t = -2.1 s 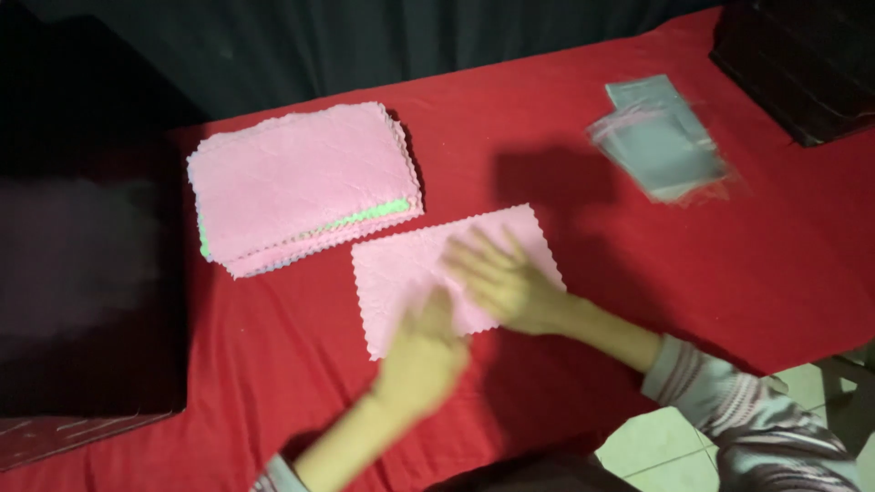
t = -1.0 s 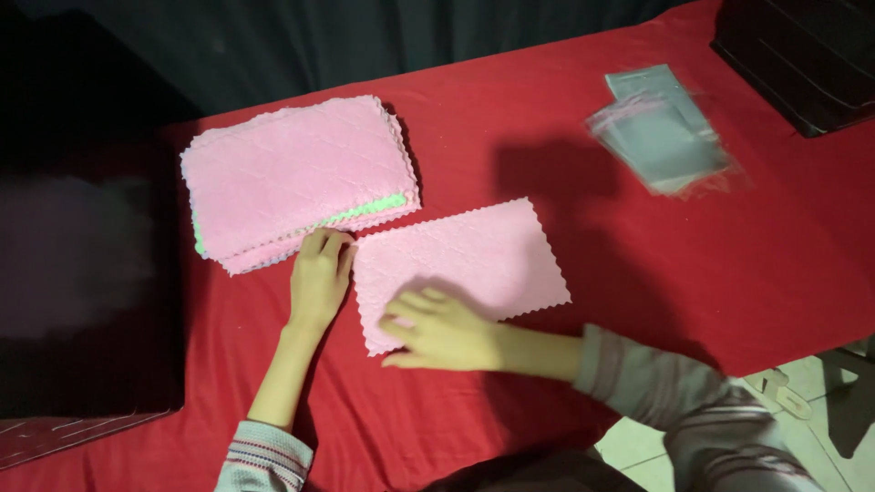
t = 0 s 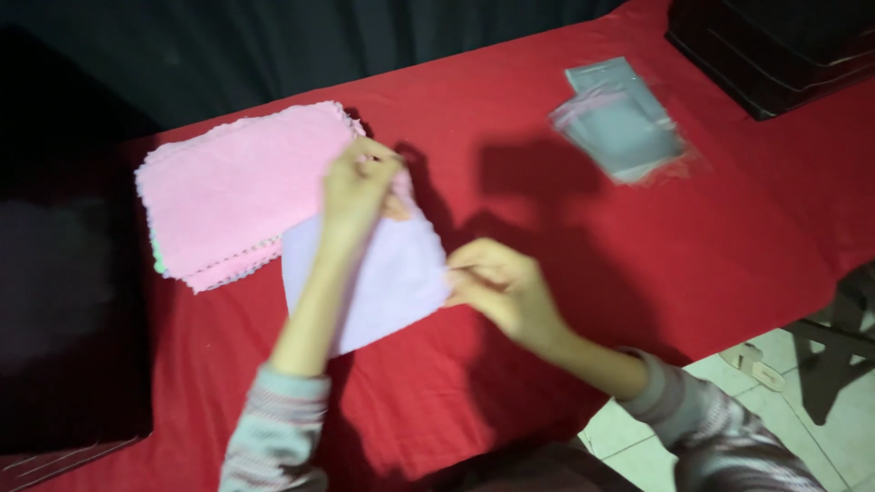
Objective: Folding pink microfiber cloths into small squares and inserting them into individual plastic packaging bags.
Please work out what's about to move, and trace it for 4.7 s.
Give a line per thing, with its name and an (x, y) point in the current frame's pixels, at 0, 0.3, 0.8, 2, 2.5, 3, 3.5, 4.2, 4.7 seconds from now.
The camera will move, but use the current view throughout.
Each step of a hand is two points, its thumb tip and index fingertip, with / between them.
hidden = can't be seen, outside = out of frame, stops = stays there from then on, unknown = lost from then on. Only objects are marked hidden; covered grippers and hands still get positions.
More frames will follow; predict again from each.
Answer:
pink microfiber cloth with lavender back: (372, 280) (423, 272) (421, 271) (417, 273) (422, 275) (419, 277) (421, 268) (421, 268) (449, 262)
left hand: (393, 160)/(404, 161) (454, 182)/(452, 179) (359, 360)/(344, 350) (380, 333)/(352, 293) (381, 273)/(366, 234) (315, 264)/(316, 248) (315, 254)/(315, 250) (322, 245)/(327, 241) (391, 214)/(399, 203)
right hand: (452, 280)/(449, 267) (539, 259)/(535, 259) (526, 297)/(518, 274) (498, 280)/(492, 241) (457, 235)/(450, 201) (468, 248)/(466, 226) (342, 357)/(342, 356) (354, 342)/(342, 347) (421, 328)/(418, 327)

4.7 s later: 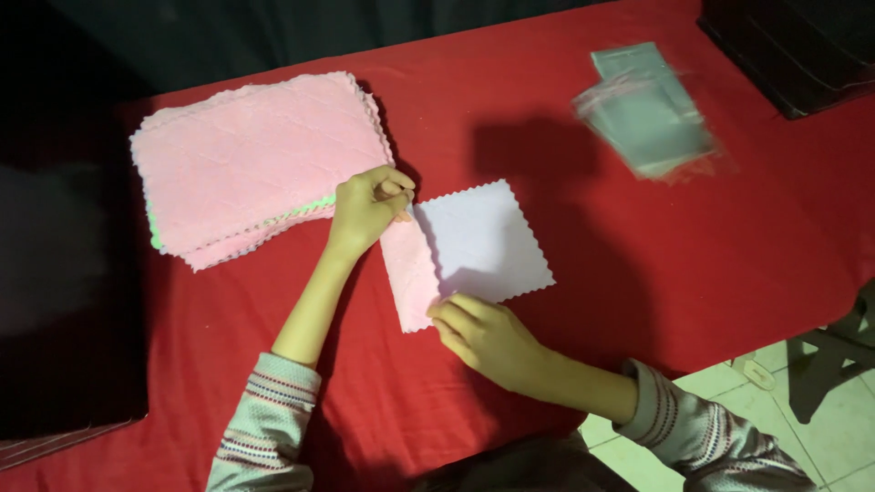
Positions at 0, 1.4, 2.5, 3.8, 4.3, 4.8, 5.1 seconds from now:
left hand: (404, 198)/(413, 187) (391, 225)/(391, 206) (383, 216)/(387, 212) (402, 250)/(411, 213) (428, 289)/(410, 223) (432, 334)/(426, 276) (446, 373)/(447, 316)
right hand: (434, 321)/(431, 320) (449, 320)/(443, 302) (446, 206)/(448, 200) (430, 326)/(414, 306) (464, 253)/(444, 229) (463, 274)/(430, 253) (438, 289)/(401, 281)

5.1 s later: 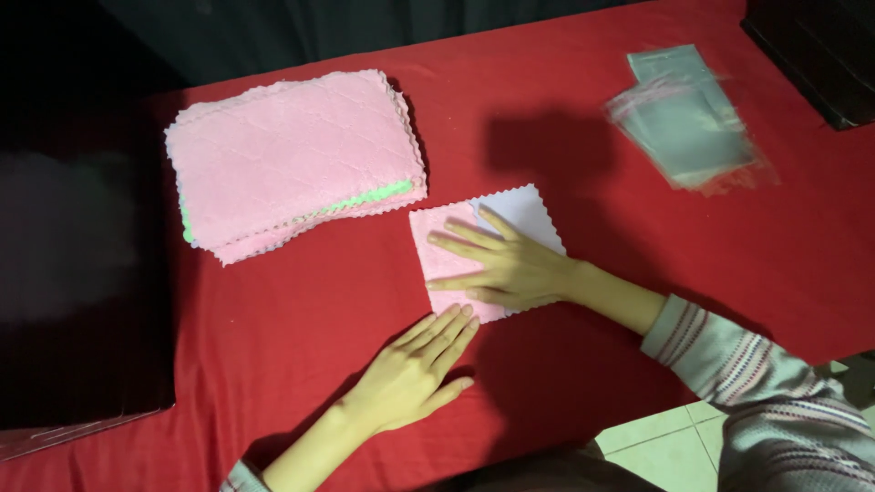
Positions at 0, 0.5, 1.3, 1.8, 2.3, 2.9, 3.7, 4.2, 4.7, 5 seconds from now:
pink microfiber cloth with lavender back: (487, 254) (490, 258) (496, 249) (490, 259) (486, 258) (475, 258) (460, 256) (463, 256) (468, 263) (456, 256)
left hand: (472, 378)/(475, 320) (481, 380)/(482, 324) (504, 312)/(511, 293) (517, 189)/(528, 180) (513, 187)/(520, 188) (516, 183)/(517, 177) (424, 203)/(439, 185) (428, 206)/(440, 186) (440, 244)/(442, 233) (506, 352)/(510, 311)
right hand: (467, 293)/(429, 283) (450, 215)/(418, 199) (518, 185)/(511, 159) (574, 286)/(585, 279) (557, 286)/(563, 281) (530, 293)/(532, 286) (459, 317)/(458, 317) (464, 316)/(462, 318) (526, 288)/(519, 266) (523, 289)/(486, 275)

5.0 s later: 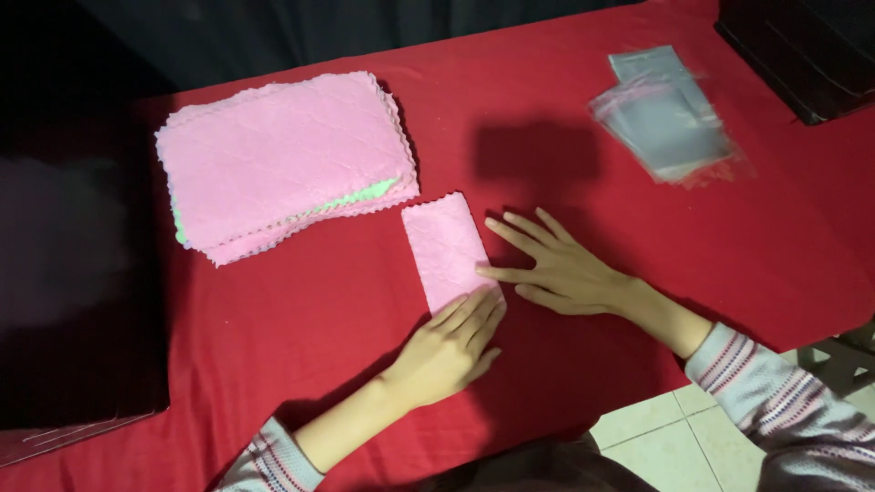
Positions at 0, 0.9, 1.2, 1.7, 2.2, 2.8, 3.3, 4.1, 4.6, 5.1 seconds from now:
left hand: (502, 348)/(504, 307) (489, 363)/(489, 317) (487, 367)/(483, 321) (469, 340)/(466, 296) (430, 278)/(422, 226) (430, 306)/(439, 258) (441, 324)/(435, 307) (435, 315)/(443, 318) (437, 309)/(441, 299) (439, 325)/(448, 318)
right hand: (516, 285)/(479, 273) (465, 283)/(426, 270) (449, 259)/(412, 259) (444, 215)/(408, 200) (470, 240)/(446, 208) (495, 267)/(469, 246) (496, 311)/(487, 293) (493, 297)/(491, 291) (497, 291)/(487, 284) (505, 302)/(493, 297)

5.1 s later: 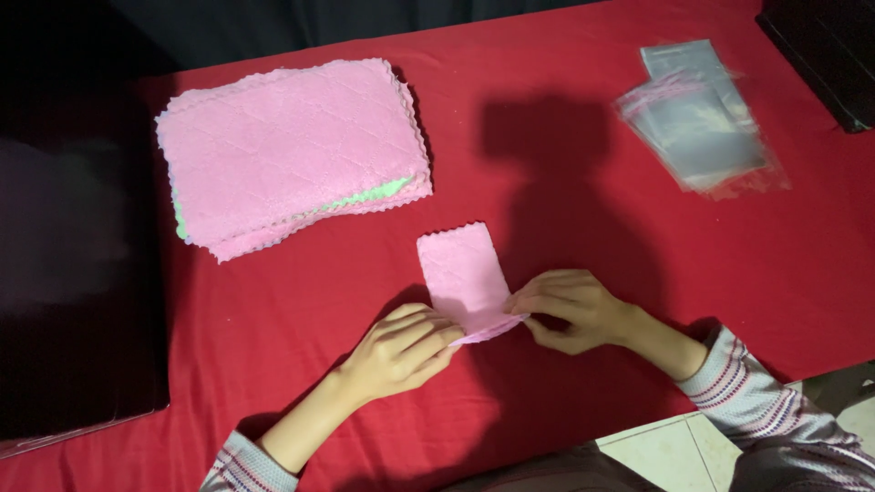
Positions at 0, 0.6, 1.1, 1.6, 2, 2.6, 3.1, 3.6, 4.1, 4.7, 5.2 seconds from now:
pink microfiber cloth with lavender back: (466, 283) (471, 288) (472, 283) (470, 287) (469, 280) (470, 280) (473, 280) (471, 280) (469, 285) (468, 264) (466, 262)
left hand: (454, 342)/(463, 334) (442, 288)/(443, 279) (446, 290)/(438, 252) (442, 293)/(435, 261) (440, 281)/(433, 254) (444, 282)/(443, 257) (465, 306)/(459, 255) (465, 308)/(454, 258) (439, 281)/(438, 263) (462, 272)/(456, 226) (457, 289)/(432, 235)
right hand: (523, 318)/(510, 312) (511, 293)/(506, 283) (502, 274)/(501, 271) (503, 282)/(508, 277) (498, 270)/(501, 262) (495, 269)/(494, 246) (480, 308)/(472, 256) (487, 300)/(483, 249) (489, 271)/(487, 248) (489, 265)/(477, 224) (488, 286)/(488, 235)

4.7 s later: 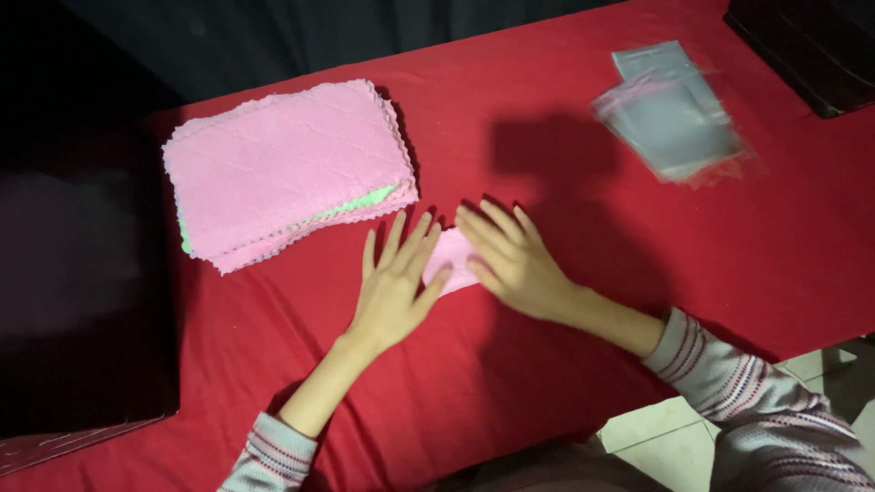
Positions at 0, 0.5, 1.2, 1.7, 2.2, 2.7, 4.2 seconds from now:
clear plastic packaging bag: hidden hidden hidden hidden (677, 127) (678, 129) (484, 229)
left hand: (444, 268)/(437, 226) (443, 286)/(417, 236) (489, 341)/(489, 294) (490, 356)/(505, 327) (490, 354)/(505, 325) (491, 356)/(506, 326) (408, 230)/(420, 210)
right hand: (471, 260)/(457, 222) (472, 282)/(469, 234) (452, 231)/(459, 229) (621, 165)/(609, 145) (672, 172)/(668, 165) (673, 173)/(669, 164) (533, 294)/(506, 284)

